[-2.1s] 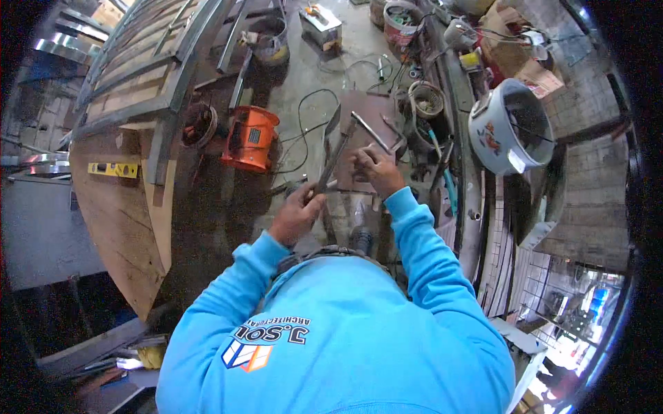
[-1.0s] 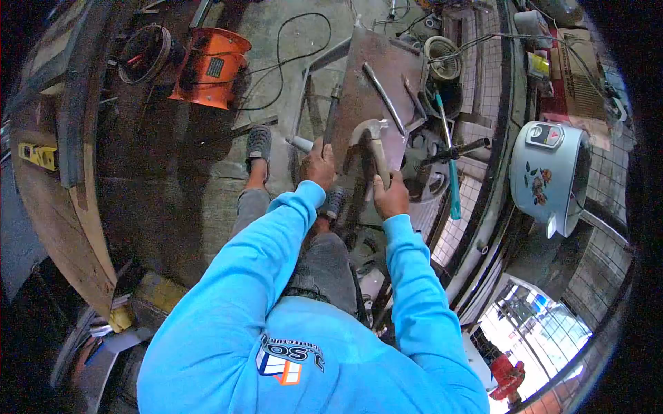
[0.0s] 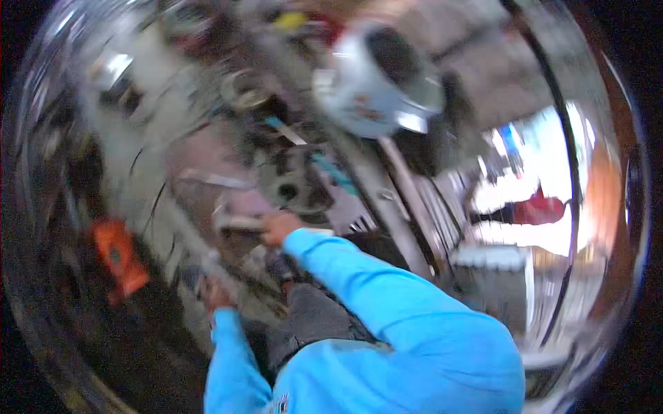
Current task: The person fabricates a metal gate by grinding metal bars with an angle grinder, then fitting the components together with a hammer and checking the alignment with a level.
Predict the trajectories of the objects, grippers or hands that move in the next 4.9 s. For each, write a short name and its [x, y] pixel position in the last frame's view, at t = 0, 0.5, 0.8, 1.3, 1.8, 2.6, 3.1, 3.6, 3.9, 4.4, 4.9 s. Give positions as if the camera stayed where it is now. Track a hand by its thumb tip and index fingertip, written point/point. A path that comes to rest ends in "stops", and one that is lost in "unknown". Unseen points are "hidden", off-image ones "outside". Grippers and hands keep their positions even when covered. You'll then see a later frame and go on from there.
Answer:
claw hammer: [240, 221] [265, 219] stops
long dark steel rod: [230, 243] [275, 283] [282, 284] [297, 286] [283, 314] [175, 308] [175, 159] [202, 143] stops
shiny bent steel rod: [215, 179] [215, 179] [215, 179] [215, 179] [215, 179] [215, 179] [215, 179] [215, 179] [241, 181] [226, 190] [109, 251]
short dull bent steel rod: [236, 155] [236, 155] [236, 155] [236, 155] [236, 155] [236, 155] [236, 155] [236, 155] [236, 155] [235, 163] [120, 213]
small metal sleeve: hidden hidden hidden hidden [360, 155] [230, 162] [226, 167] [223, 166] [222, 165] [120, 266] [58, 328]
left hand: [211, 271]/[210, 264] [280, 327]/[308, 322] [351, 331]/[347, 313] [314, 371]/[307, 352] [301, 374]/[285, 357] [180, 339]/[177, 335] [150, 183]/[153, 176] [219, 162]/[225, 152] [229, 170]/[221, 157] [110, 279]/[109, 249] [46, 327]/[48, 314]
right hand: [265, 236]/[265, 223] [282, 236]/[259, 232] [377, 328]/[356, 279] [331, 334]/[305, 311] [368, 141]/[355, 139] [228, 169]/[233, 162] [257, 169]/[265, 167] [280, 201]/[288, 198] [249, 173]/[259, 171] [261, 179]/[267, 168] [142, 217]/[153, 206]

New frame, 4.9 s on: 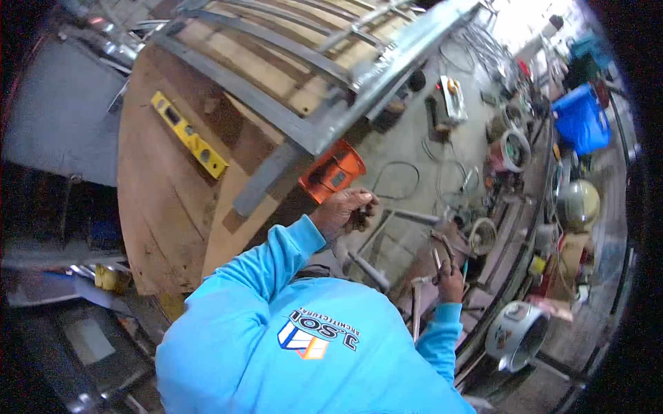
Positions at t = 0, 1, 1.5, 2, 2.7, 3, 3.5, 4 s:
claw hammer: [417, 300] [417, 300] [406, 295] [420, 386] [428, 405] hidden hidden hidden
long dark steel rod: [452, 241] [452, 241] [452, 241] [448, 238] [473, 368] hidden hidden hidden
small metal sleeve: [363, 210] [175, 189] hidden hidden hidden hidden hidden hidden
left hand: [366, 201]/[374, 202] [180, 190]/[176, 182] [413, 215]/[420, 209] [433, 232]/[428, 236] [464, 360]/[466, 352] [450, 333]/[451, 325] [318, 215]/[310, 213] [335, 168]/[334, 165]
right hand: [443, 263]/[444, 262] [314, 213]/[318, 192] [408, 317]/[419, 315] [412, 386]/[405, 389] [427, 402]/[424, 411] [454, 384]/[455, 387] [383, 316]/[385, 318] [348, 306]/[348, 309]

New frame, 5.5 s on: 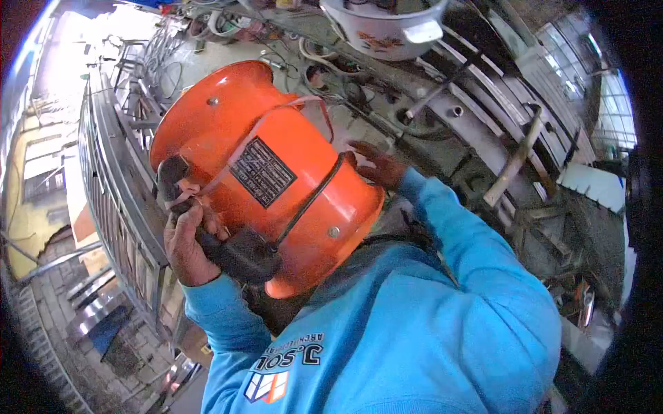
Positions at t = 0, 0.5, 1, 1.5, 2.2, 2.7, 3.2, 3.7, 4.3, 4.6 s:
orange blower fan: [264, 181] [264, 209] [257, 187] [282, 142] [284, 139] [296, 148] [301, 151] stops
black power cord: [316, 195] [302, 248] [370, 192] [398, 184] [388, 141] [436, 125] [380, 169] [213, 254] [223, 105] [293, 152]
left hand: [192, 206]/[195, 189] [194, 231]/[197, 220] [203, 192]/[203, 180] [241, 124]/[241, 120] [244, 122]/[248, 124] [275, 130]/[272, 129] [285, 279]/[287, 264] [71, 314]/[64, 307] [47, 236]/[48, 228] [85, 251]/[90, 252]
right hand: [355, 167]/[349, 149] [335, 211]/[324, 200] [395, 225]/[401, 219] [386, 232]/[384, 231] [318, 203]/[316, 209] [368, 190]/[366, 177] [155, 224]/[160, 260] [244, 328]/[241, 313] [579, 226]/[580, 212] unknown

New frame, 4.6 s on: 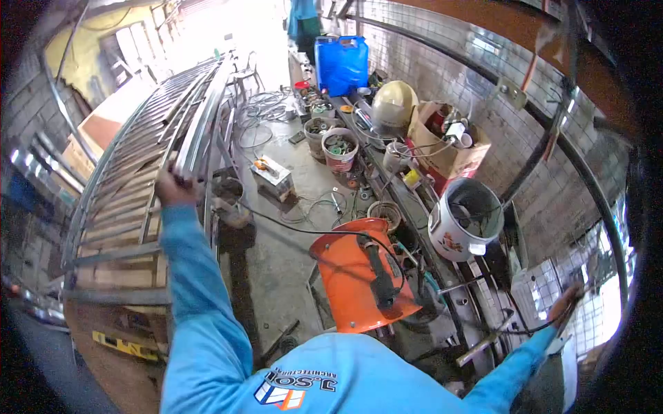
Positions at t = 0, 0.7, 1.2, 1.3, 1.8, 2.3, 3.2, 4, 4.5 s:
black power cord: [352, 274] [425, 260] [412, 282] [406, 274] [437, 236] [447, 220] [360, 277] [302, 234] hidden
left hand: [166, 159]/[171, 167] [270, 380]/[274, 367] [357, 334]/[354, 324] [365, 322]/[363, 314] [355, 300]/[351, 299] [370, 285]/[365, 283] [323, 300]/[327, 297] [281, 229]/[280, 235] [150, 365]/[149, 367]
right hand: [568, 289]/[578, 281] [522, 93]/[518, 96] [503, 92]/[504, 95] [503, 94]/[504, 96] [519, 101]/[523, 98] [521, 97]/[521, 102] [504, 111]/[506, 101] [370, 234]/[369, 216] [362, 215]/[370, 194]

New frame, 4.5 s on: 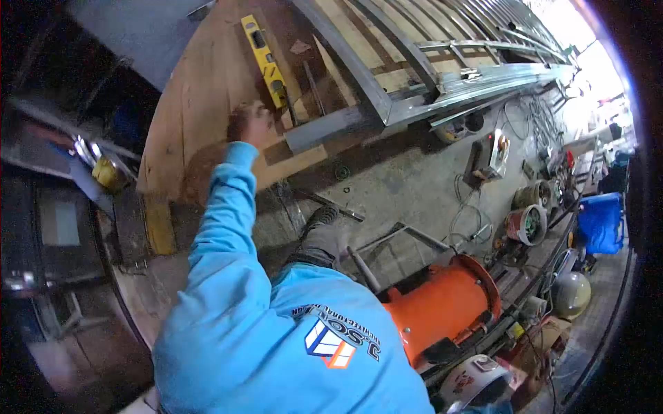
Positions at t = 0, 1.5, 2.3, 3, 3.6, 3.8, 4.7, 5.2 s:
shiny bent steel rod: [314, 88] hidden [323, 57] [470, 47] [537, 91] [557, 154] [559, 192] [578, 165]
short dull bent steel rod: [291, 112] hidden [318, 33] [469, 22] hidden hidden hidden hidden
small metal sleeve: hidden hidden [527, 243] [347, 106] [351, 84] hidden hidden hidden
left hand: [270, 109]/[263, 107] [283, 105]/[283, 109] [291, 36]/[284, 30] [443, 28]/[436, 25] [462, 52]/[455, 56] [528, 98]/[520, 106] [536, 146]/[532, 148] [561, 137]/[558, 140]
right hand: [512, 326]/[525, 325] [511, 257]/[520, 254] [517, 249]/[522, 256] [450, 74]/[426, 76] [538, 112]/[532, 114] [556, 161]/[552, 165] [560, 195]/[558, 200] [584, 170]/[583, 172]

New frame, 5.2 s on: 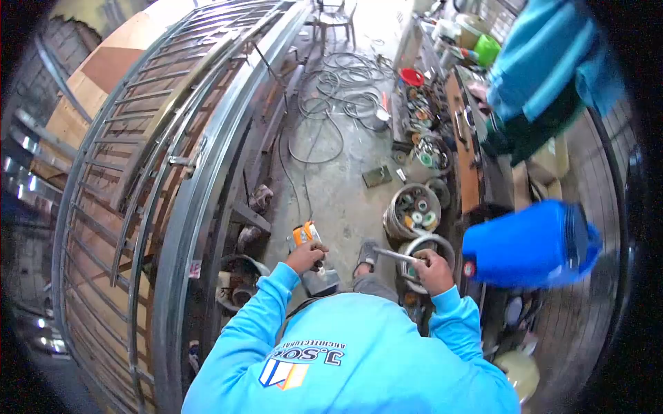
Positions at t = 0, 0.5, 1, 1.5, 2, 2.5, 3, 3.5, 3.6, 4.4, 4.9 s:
shiny bent steel rod: [399, 257] [429, 171] [390, 78] outside outside outside outside outside outside outside [267, 9]
short dull bent steel rod: hidden hidden hidden outside outside outside outside outside outside [297, 4] [283, 11]
small metal sleeve: hidden [363, 148] [332, 47] outside outside outside outside [236, 20] [236, 21] [235, 24] [234, 26]
left hand: [325, 253]/[327, 252] [367, 141]/[366, 153] [332, 43]/[334, 44] outside outside outside outside [239, 24]/[235, 24] [239, 28]/[237, 28] [242, 23]/[237, 23] [250, 0]/[243, 1]
right hand: [416, 263]/[418, 257] [440, 178]/[441, 176] [397, 75]/[401, 76] outside outside outside outside outside outside outside outside/[279, 2]

